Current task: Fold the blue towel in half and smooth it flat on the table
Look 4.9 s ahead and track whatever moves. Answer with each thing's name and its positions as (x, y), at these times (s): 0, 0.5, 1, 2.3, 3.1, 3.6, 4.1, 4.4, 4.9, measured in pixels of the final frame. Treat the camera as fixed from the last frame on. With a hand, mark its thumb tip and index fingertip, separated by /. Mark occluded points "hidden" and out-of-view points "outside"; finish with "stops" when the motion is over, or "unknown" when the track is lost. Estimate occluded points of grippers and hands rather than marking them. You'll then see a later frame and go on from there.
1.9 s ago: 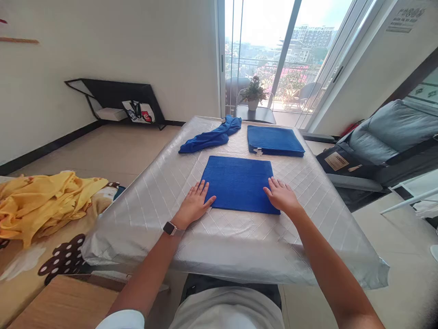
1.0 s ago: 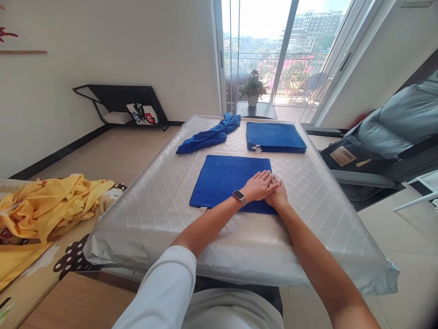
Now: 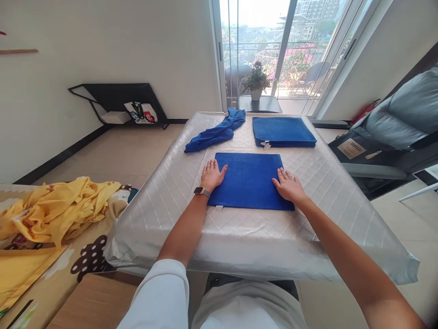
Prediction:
left hand: (226, 165)/(215, 160) (226, 165)/(217, 160) (227, 167)/(217, 160) (235, 158)/(228, 153) (236, 158)/(228, 153) (255, 155)/(246, 149) (268, 161)/(263, 155) (235, 157)/(228, 152) (234, 157)/(226, 152)
right hand: (274, 179)/(277, 170) (270, 162)/(275, 155) (271, 161)/(276, 155) (270, 162)/(276, 155) (270, 162)/(276, 155) (270, 162)/(276, 155) (271, 162)/(275, 155) (270, 162)/(275, 156) (272, 165)/(275, 156)

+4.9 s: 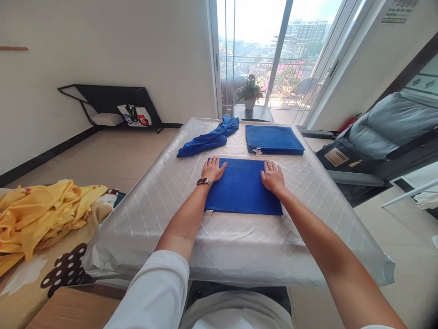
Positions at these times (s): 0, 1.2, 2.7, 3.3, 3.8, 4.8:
left hand: (226, 163)/(218, 158) (271, 185)/(270, 177) (217, 193)/(206, 182) (269, 212)/(264, 195) (217, 209)/(208, 192) (216, 208)/(207, 192)
right hand: (262, 172)/(265, 163) (266, 186)/(267, 176) unknown

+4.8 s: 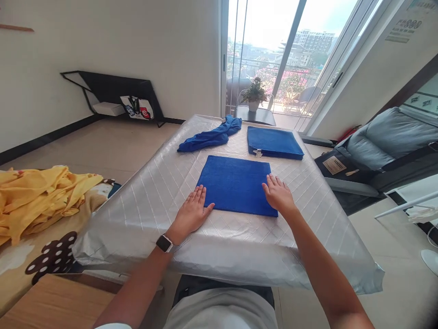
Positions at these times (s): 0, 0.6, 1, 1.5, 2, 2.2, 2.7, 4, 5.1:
left hand: (213, 205)/(205, 188) (250, 203)/(240, 186) (265, 186)/(259, 175) (219, 172)/(209, 165) (218, 173)/(209, 165) (219, 172)/(210, 165) (218, 173)/(209, 166) (233, 162)/(227, 157) (217, 158)/(213, 155)
right hand: (264, 186)/(267, 177) (262, 186)/(267, 178) (263, 186)/(266, 178) (263, 186)/(267, 178) (262, 186)/(267, 178) (264, 180)/(267, 173) (263, 171)/(267, 165) stops

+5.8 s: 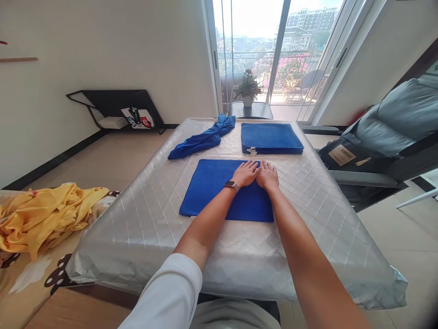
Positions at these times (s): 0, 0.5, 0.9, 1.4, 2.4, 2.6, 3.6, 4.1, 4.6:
left hand: (259, 170)/(258, 164) (212, 165)/(207, 159) (212, 165)/(206, 158) (216, 162)/(211, 155) (210, 176)/(202, 168) (210, 176)/(202, 169) (210, 177)/(202, 169) (253, 198)/(252, 184) (216, 190)/(211, 179)

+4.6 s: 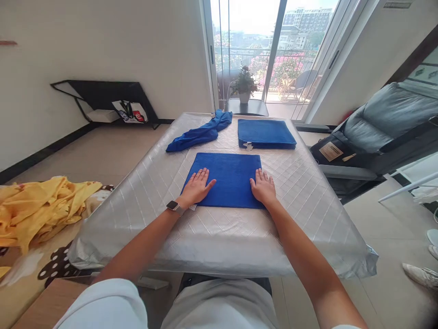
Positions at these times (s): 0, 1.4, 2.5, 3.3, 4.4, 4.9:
left hand: (215, 180)/(209, 171) (255, 202)/(254, 185) (203, 198)/(193, 182) (203, 194)/(194, 181) (202, 168)/(193, 163) (201, 168)/(194, 164)
right hand: (252, 178)/(257, 170) (253, 198)/(258, 186) (254, 198)/(259, 185) (248, 180)/(255, 172) unknown

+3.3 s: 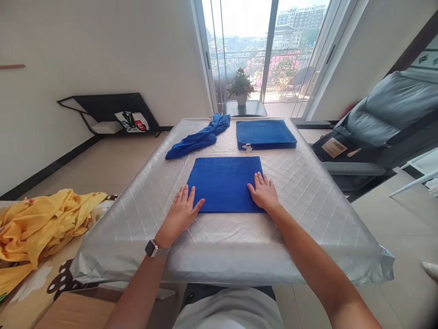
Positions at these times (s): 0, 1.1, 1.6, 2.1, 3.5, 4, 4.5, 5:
left hand: (203, 200)/(193, 187) (201, 173)/(192, 169) (200, 174)/(194, 169) (201, 175)/(194, 170) (235, 162)/(229, 157) (210, 160)/(202, 156) (264, 165)/(259, 158) (214, 162)/(207, 157)

